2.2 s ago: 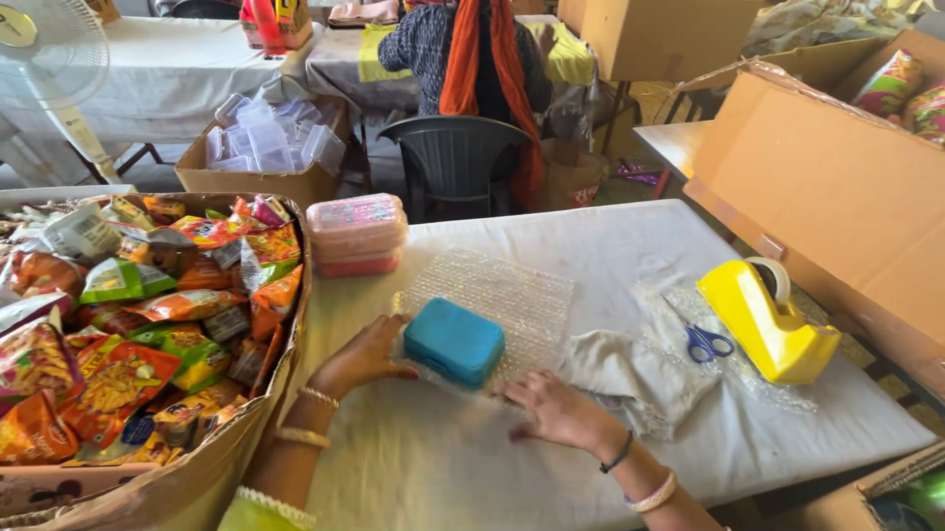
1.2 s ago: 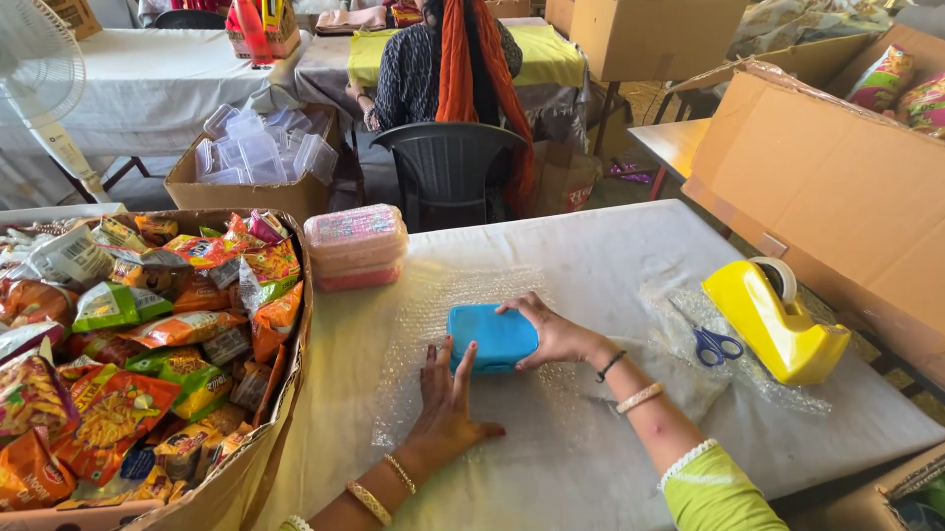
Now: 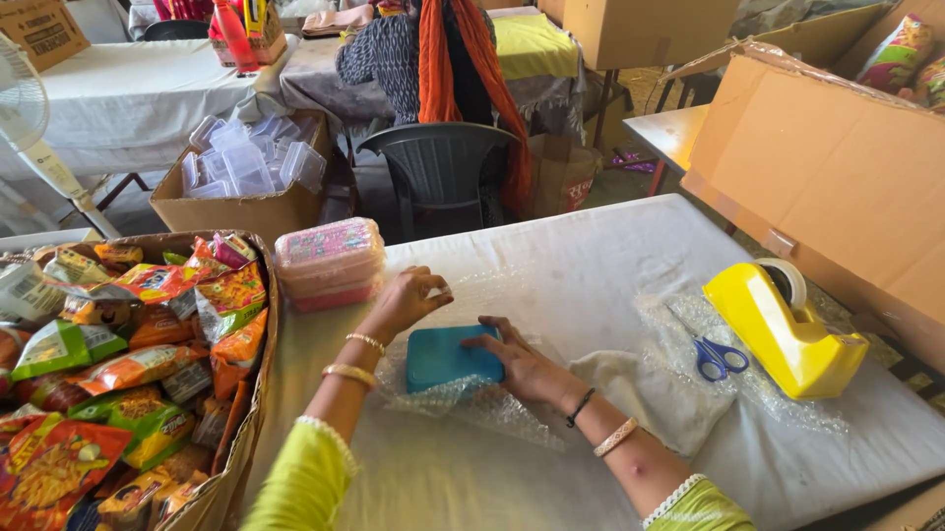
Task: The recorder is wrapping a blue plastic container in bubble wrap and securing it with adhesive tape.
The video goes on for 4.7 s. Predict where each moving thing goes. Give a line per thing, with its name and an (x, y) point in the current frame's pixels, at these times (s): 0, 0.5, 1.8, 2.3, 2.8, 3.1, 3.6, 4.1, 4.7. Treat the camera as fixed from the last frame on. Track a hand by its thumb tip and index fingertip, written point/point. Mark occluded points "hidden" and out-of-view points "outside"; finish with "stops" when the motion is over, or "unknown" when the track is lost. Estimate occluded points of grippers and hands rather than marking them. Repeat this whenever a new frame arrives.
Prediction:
clear bubble wrap sheet: (467, 358) (460, 380) (451, 369) stops
left hand: (452, 302)/(443, 293) (439, 378)/(441, 371) (361, 357)/(369, 351) (353, 363)/(356, 368) (454, 367)/(433, 319) (462, 371)/(436, 335) (466, 366)/(429, 337) (464, 363)/(440, 333) (463, 360)/(439, 331)
right hand: (481, 386)/(465, 344) (462, 462)/(444, 459) (464, 352)/(462, 351) (463, 348)/(461, 348) (457, 351)/(459, 347) (493, 314)/(474, 326) (499, 319)/(500, 313) (489, 332)/(501, 314) (488, 334)/(490, 327)

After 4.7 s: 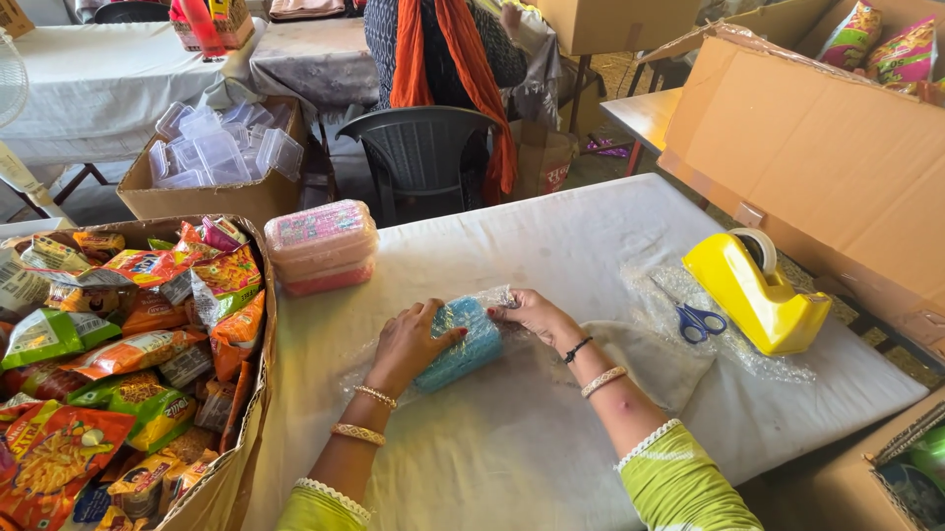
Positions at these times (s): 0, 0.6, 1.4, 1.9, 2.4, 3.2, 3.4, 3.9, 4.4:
left hand: (468, 334)/(442, 308) (463, 329)/(441, 308) (457, 325)/(441, 306) (456, 326)/(442, 306) (431, 315)/(429, 309) (451, 339)/(447, 335) (451, 344)/(449, 332) (472, 358)/(453, 331) (468, 360)/(451, 334)
right hand: (489, 311)/(489, 304) (489, 304)/(488, 302) (494, 305)/(511, 293) (492, 285)/(498, 282) (455, 327)/(451, 293) (461, 314)/(451, 294) (507, 274)/(502, 259) (800, 262)/(806, 275) (800, 270)/(804, 271)

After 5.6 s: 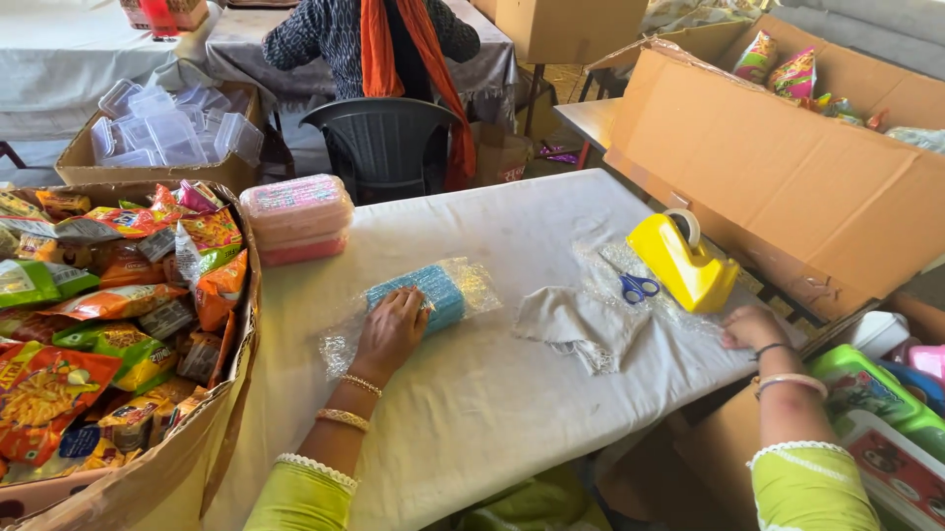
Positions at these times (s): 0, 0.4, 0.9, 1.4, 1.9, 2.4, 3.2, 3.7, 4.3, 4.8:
blue plastic container: (415, 304) (419, 302) (421, 296) (414, 298) (422, 301) (421, 302) (425, 300) (427, 295) (445, 259) (449, 279)
clear bubble wrap sheet: (413, 308) (418, 308) (418, 303) (412, 303) (415, 307) (415, 309) (417, 305) (423, 294) (450, 243) (448, 263)
strip of clear adhesive tape: (718, 295) (693, 289) (657, 281) (612, 270) (427, 279) (423, 288) hidden hidden hidden hidden
left hand: (428, 306)/(420, 299) (433, 311)/(425, 302) (433, 309)/(427, 299) (427, 309)/(421, 300) (430, 310)/(423, 301) (433, 313)/(425, 298) (434, 311)/(421, 292) (433, 325)/(410, 260) (461, 293)/(393, 236) (449, 249)/(420, 215)
right hand: (721, 316)/(726, 318) (729, 309)/(729, 314) (763, 313)/(762, 320) (617, 265)/(617, 265) (422, 279)/(429, 280) (423, 288)/(429, 280) (433, 287)/(450, 266) (450, 296)/(459, 315) (461, 253)/(457, 224) (461, 242)/(448, 236)

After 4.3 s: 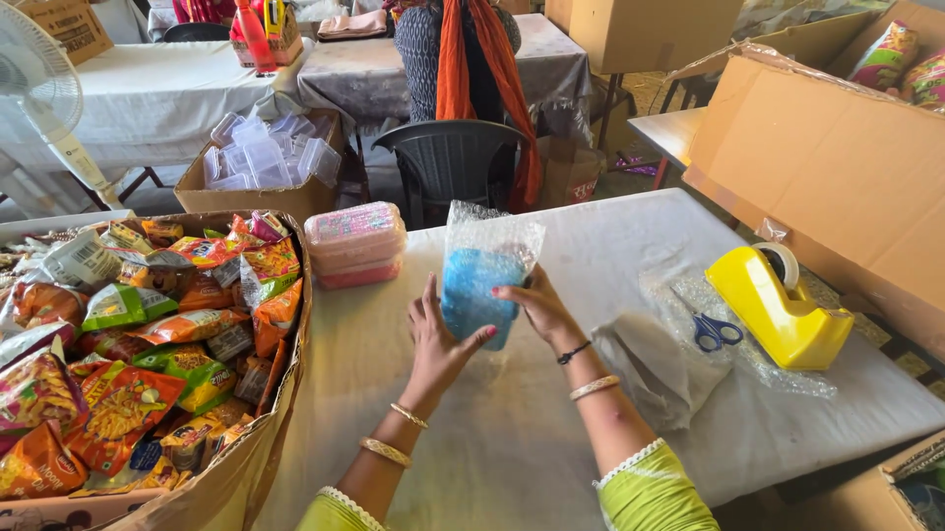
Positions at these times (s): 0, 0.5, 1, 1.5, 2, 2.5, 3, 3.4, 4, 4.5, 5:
blue plastic container: (480, 296) (483, 319) (486, 324) stops
clear bubble wrap sheet: (486, 280) (482, 301) (482, 312) (487, 305) stops
left hand: (496, 333)/(426, 273) (481, 288)/(454, 251) (476, 280)/(459, 259) (464, 283)/(450, 278) (469, 291)/(466, 278) (473, 283)/(471, 279) (472, 286)/(474, 285) (483, 287)/(483, 278) (481, 285)/(477, 272) (469, 292)/(477, 284) (459, 286)/(468, 279)
right hand: (496, 291)/(495, 258) (496, 280)/(485, 270) (479, 293)/(489, 281) (498, 273)/(493, 255) (491, 282)/(500, 257) (497, 276)/(503, 268) (492, 277)/(505, 278) (501, 274)/(502, 268) (506, 275)/(513, 263) (502, 276)/(503, 269) (515, 275)/(512, 266)

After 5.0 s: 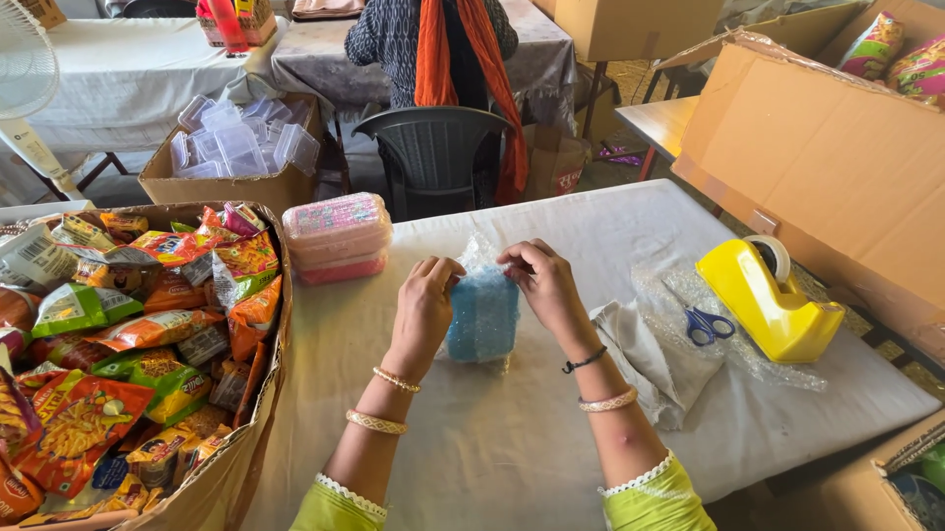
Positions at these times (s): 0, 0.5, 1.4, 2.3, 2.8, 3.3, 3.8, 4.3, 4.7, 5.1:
left hand: (449, 280)/(458, 273) (450, 278)/(457, 275) (478, 284)/(463, 258) (470, 284)/(466, 279) (473, 278)/(474, 270) (464, 286)/(471, 279) (472, 285)/(473, 274) (464, 292)/(473, 279) stops
right hand: (506, 268)/(503, 259) (503, 264)/(505, 253) (493, 279)/(487, 254) (490, 276)/(487, 271) (495, 271)/(490, 264) (483, 278)/(484, 264) (487, 276)/(491, 268) (487, 274)/(494, 272) (503, 277)/(499, 266) (504, 277)/(494, 269)

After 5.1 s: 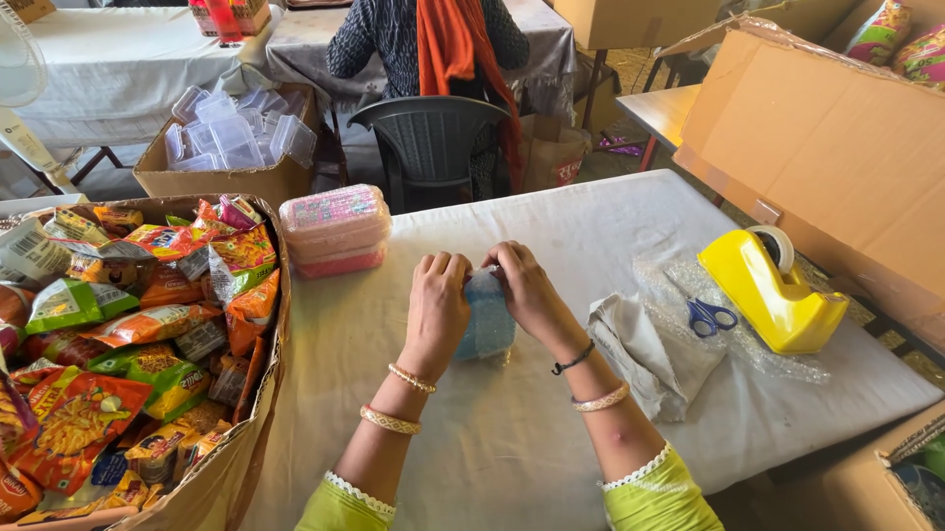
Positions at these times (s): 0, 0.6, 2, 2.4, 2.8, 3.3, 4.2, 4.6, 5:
left hand: (460, 280)/(466, 276) (472, 304)/(476, 274) (496, 303)/(483, 274) (498, 306)/(488, 269) (490, 301)/(479, 266) (484, 302)/(476, 259) (466, 265)/(452, 260) (481, 281)/(471, 255) (475, 284)/(480, 274)
right hand: (501, 271)/(490, 262) (493, 302)/(489, 270) (495, 284)/(486, 265) (497, 282)/(503, 266) (495, 279)/(488, 264) (490, 293)/(487, 261) (534, 251)/(498, 251) (495, 286)/(497, 267) (494, 282)/(497, 271)

